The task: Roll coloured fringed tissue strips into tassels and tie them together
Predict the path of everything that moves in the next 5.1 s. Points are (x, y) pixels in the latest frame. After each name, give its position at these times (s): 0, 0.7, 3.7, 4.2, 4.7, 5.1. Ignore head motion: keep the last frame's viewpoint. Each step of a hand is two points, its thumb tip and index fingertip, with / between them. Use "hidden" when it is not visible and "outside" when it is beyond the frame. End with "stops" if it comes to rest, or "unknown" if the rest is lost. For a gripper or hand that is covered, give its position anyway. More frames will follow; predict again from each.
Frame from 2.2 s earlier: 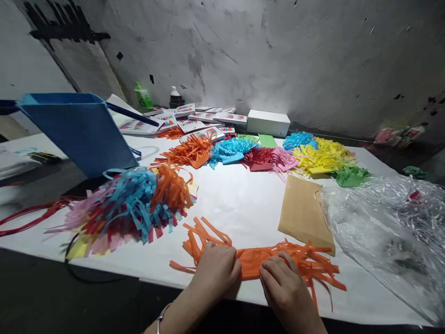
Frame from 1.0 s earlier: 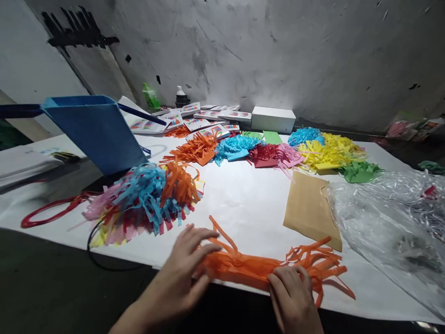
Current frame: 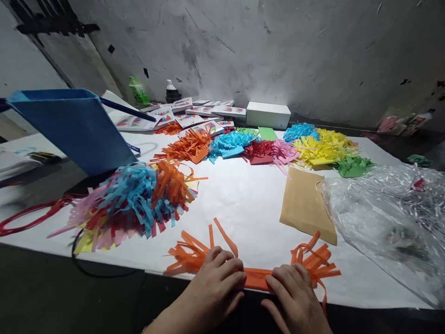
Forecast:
orange fringed tissue tassel: (255, 278) (257, 280) hidden hidden hidden (308, 287)
left hand: (244, 283)/(246, 282) (246, 277)/(249, 286) (361, 238)/(354, 243) (366, 214)/(360, 211) (376, 252)/(356, 240) (330, 271)/(318, 261)
right hand: (270, 290)/(266, 282) (281, 291)/(266, 285) unknown

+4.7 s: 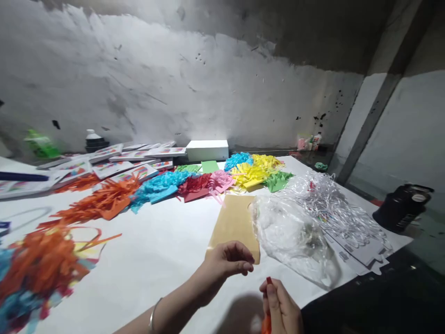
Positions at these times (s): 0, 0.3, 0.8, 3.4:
orange fringed tissue tassel: hidden outside outside (6, 270)
left hand: (256, 268)/(251, 261) (204, 315)/(205, 306) outside (203, 243)/(213, 240)

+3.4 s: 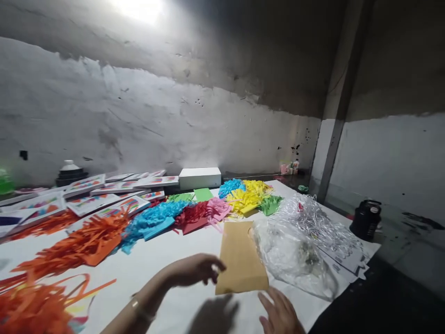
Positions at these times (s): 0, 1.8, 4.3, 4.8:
white string: hidden outside outside (113, 331)
left hand: (218, 272)/(226, 268) (123, 315)/(106, 332) (150, 296)/(140, 311) unknown
right hand: (265, 302)/(260, 287) (131, 329)/(143, 324) (169, 320)/(166, 320) (179, 313)/(177, 318)

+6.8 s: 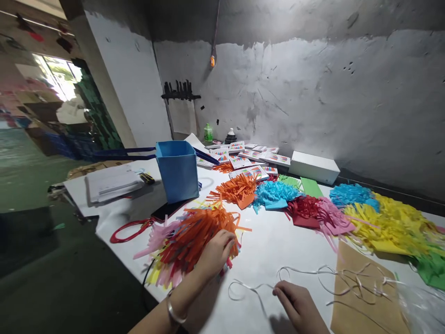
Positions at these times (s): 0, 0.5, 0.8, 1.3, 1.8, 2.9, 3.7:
white string: (292, 272) (306, 269) (314, 266) (318, 264) (328, 263) (329, 277) (335, 276)
left hand: (234, 241)/(237, 245) (258, 238)/(258, 236) (277, 276)/(279, 275) (286, 267)/(282, 276) (290, 273)/(284, 283) (299, 298)/(293, 308) (315, 307)/(304, 324)
right hand: (277, 288)/(278, 302) (281, 282)/(278, 294) (290, 280)/(281, 276) (290, 281)/(283, 285) unknown

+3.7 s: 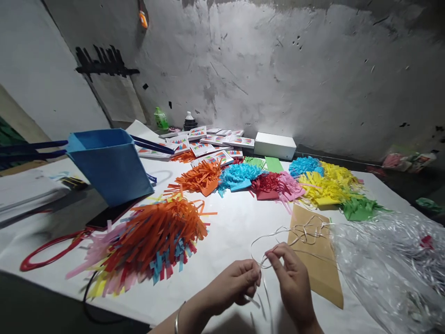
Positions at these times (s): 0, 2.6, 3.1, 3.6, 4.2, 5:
white string: (278, 236) hidden hidden (294, 241) (292, 244) (286, 253)
green tissue tassel: hidden (137, 213) (153, 200) (228, 281) (232, 302) (236, 302)
bunch of multicoloured tassels: (146, 249) (171, 245) (178, 236) stops
left hand: (260, 265)/(255, 280) (188, 224)/(194, 225) (167, 172)/(164, 168) (227, 266)/(232, 264) (245, 266)/(245, 273) (246, 274)/(248, 278)

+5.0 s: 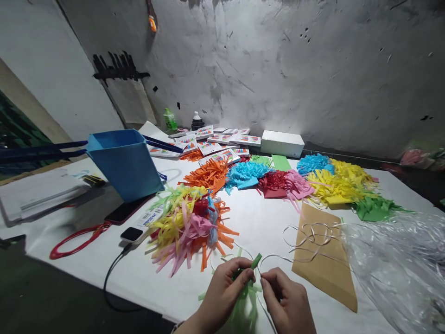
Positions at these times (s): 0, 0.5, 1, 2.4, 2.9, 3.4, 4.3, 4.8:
white string: (296, 250) (293, 250) (292, 246) hidden hidden (287, 235) (293, 239) (293, 240)
green tissue tassel: (245, 297) (241, 297) (238, 299) (318, 250) stops
yellow tissue tassel: (175, 215) (175, 215) (175, 215) (175, 215) (180, 206) (198, 255) (235, 289) (234, 293)
left hand: (255, 270)/(256, 274) (256, 278)/(260, 283) (254, 280)/(258, 285) (196, 231)/(207, 221) (199, 186)/(198, 184) (248, 269)/(250, 268) (255, 265)/(256, 265) (249, 263)/(254, 273)
right hand: (260, 278)/(260, 290) (261, 276)/(260, 268) (262, 276)/(258, 269) unknown

